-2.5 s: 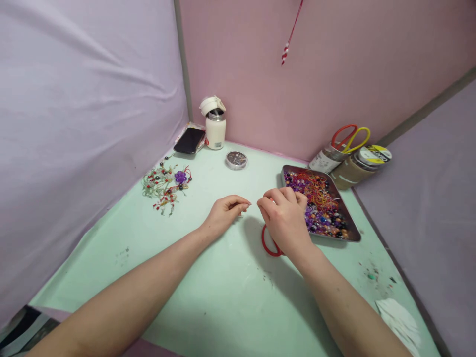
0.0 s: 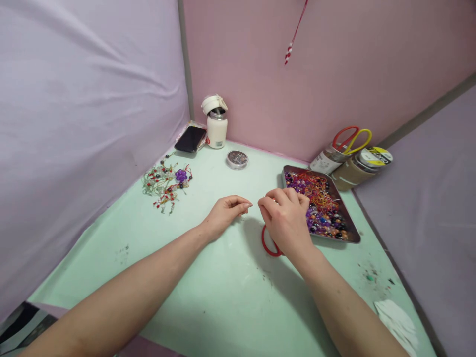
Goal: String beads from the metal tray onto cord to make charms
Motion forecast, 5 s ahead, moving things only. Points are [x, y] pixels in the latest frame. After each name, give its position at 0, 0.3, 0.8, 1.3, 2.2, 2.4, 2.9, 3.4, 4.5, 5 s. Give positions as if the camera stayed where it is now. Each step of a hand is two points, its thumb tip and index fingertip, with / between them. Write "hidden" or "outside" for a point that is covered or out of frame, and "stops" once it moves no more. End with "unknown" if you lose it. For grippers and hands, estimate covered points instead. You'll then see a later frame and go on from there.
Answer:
right hand: [264, 204]/[262, 208] [264, 204]/[262, 208] [263, 204]/[262, 208] [263, 204]/[262, 209] [256, 207]/[256, 206] [255, 206]/[255, 205] [259, 201]/[260, 199] [253, 203]/[254, 205] [251, 201]/[250, 201] [255, 198]/[255, 199]

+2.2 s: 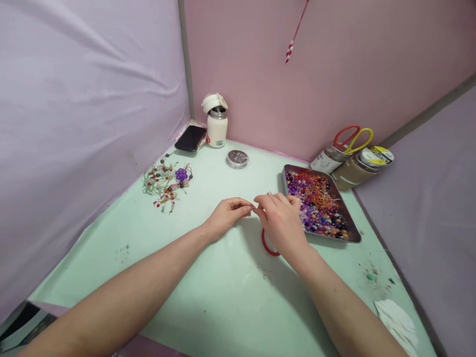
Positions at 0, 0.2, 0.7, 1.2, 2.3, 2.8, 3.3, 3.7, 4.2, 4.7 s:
thin clear cord with clear beads: [251, 211] [251, 211] [250, 205] [249, 206] [248, 206] [251, 204] [248, 203] [246, 204] [241, 208] [247, 205]
left hand: [254, 208]/[254, 209] [253, 208]/[254, 210] [250, 200]/[250, 202] [251, 201]/[251, 204] [250, 201]/[249, 206] [251, 203]/[252, 197] [245, 196]/[246, 197] [242, 193]/[243, 197] [244, 197]/[242, 201] [247, 198]/[247, 200]
right hand: [257, 206]/[256, 205] [256, 206]/[255, 204] [260, 200]/[260, 199] [254, 202]/[254, 204] [251, 201]/[251, 200] [256, 197]/[255, 199] [253, 198]/[250, 198] [252, 201]/[250, 204] [244, 209]/[240, 212] [254, 200]/[255, 200]

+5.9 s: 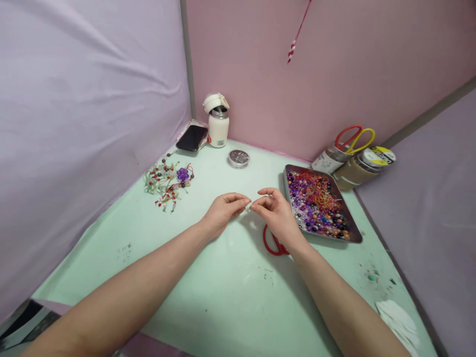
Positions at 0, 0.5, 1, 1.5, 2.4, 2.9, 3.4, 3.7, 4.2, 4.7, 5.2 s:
thin clear cord with clear beads: [248, 210] [249, 212] [246, 214] [242, 215] [235, 218] [239, 213] [244, 224] [254, 218] [253, 220] [243, 221] [252, 222]
left hand: [251, 201]/[250, 203] [253, 204]/[253, 205] [252, 202]/[253, 205] [247, 195]/[248, 198] [235, 182]/[233, 184] [242, 190]/[241, 191] [252, 199]/[250, 201] [262, 207]/[260, 209] [263, 209]/[261, 211] [255, 201]/[253, 205] [260, 204]/[255, 206]
right hand: [252, 204]/[260, 194] [252, 204]/[260, 195] [250, 205]/[255, 198] [246, 215]/[245, 217] [241, 220]/[240, 215] unknown

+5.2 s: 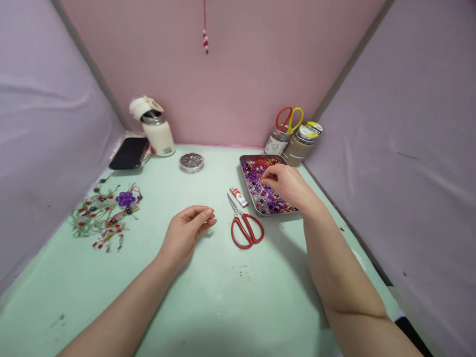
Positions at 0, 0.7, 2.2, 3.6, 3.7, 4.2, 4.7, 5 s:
thin clear cord with clear beads: [210, 230] [212, 228] [213, 242] [210, 244] [210, 244] [211, 245] [211, 240] [209, 230]
small clear bead: hidden hidden [222, 198] [214, 207] [214, 207] [214, 208] [214, 211] hidden
left hand: [213, 209]/[212, 212] [214, 209]/[211, 212] [220, 219]/[219, 226] [219, 221]/[218, 226] [219, 220]/[218, 226] [219, 220]/[218, 226] [219, 219]/[218, 223] [214, 215]/[216, 218]
right hand: [264, 180]/[263, 184] [265, 195]/[260, 198] [226, 195]/[225, 194] [219, 203]/[220, 200] [219, 204]/[220, 201] [218, 205]/[220, 201] [217, 210]/[216, 201] [218, 210]/[215, 200]

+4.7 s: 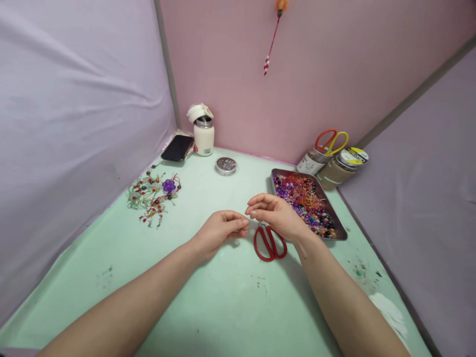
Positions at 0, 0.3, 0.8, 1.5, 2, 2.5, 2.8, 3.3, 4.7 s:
thin clear cord with clear beads: [240, 240] [239, 229] [235, 227] [237, 225] [237, 224] [235, 225] [233, 227] [231, 228] [235, 224]
small clear bead: hidden hidden hidden hidden hidden hidden [269, 193] [253, 204] [252, 204]
left hand: [251, 221]/[248, 226] [247, 217]/[247, 220] [244, 212]/[243, 215] [242, 211]/[239, 212] [241, 211]/[239, 211] [242, 210]/[239, 211] [241, 209]/[240, 211] [243, 209]/[241, 213] [243, 211]/[242, 214]
right hand: [251, 213]/[250, 205] [253, 213]/[250, 203] [283, 196]/[277, 193] [298, 219]/[293, 217] [292, 217]/[288, 212] [296, 204]/[291, 204] [273, 196]/[271, 194] [258, 201]/[258, 200] [255, 206]/[256, 201]

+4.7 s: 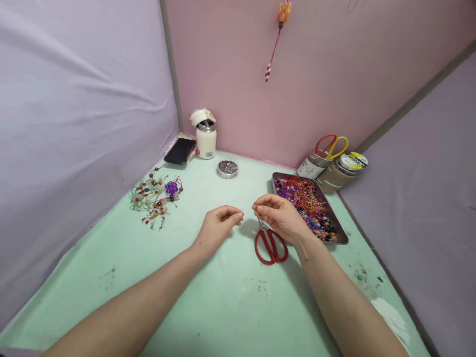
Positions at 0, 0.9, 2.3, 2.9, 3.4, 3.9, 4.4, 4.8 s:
thin clear cord with clear beads: [237, 227] [241, 227] [242, 225] [244, 223] [244, 223] [237, 230] [243, 225] [250, 220]
small clear bead: [254, 207] [249, 214] [246, 214] hidden hidden hidden hidden hidden
left hand: [245, 214]/[244, 217] [246, 216]/[245, 219] [245, 219]/[246, 221] [247, 217]/[250, 216] [247, 217]/[247, 218] [244, 212]/[242, 214] [245, 205]/[241, 208] [255, 200]/[250, 202]
right hand: [257, 208]/[258, 204] [250, 215]/[251, 210] [248, 212]/[247, 217] [249, 211]/[248, 215] [247, 212]/[245, 215] [269, 196]/[267, 200] [303, 211]/[300, 214] [298, 221]/[292, 221]

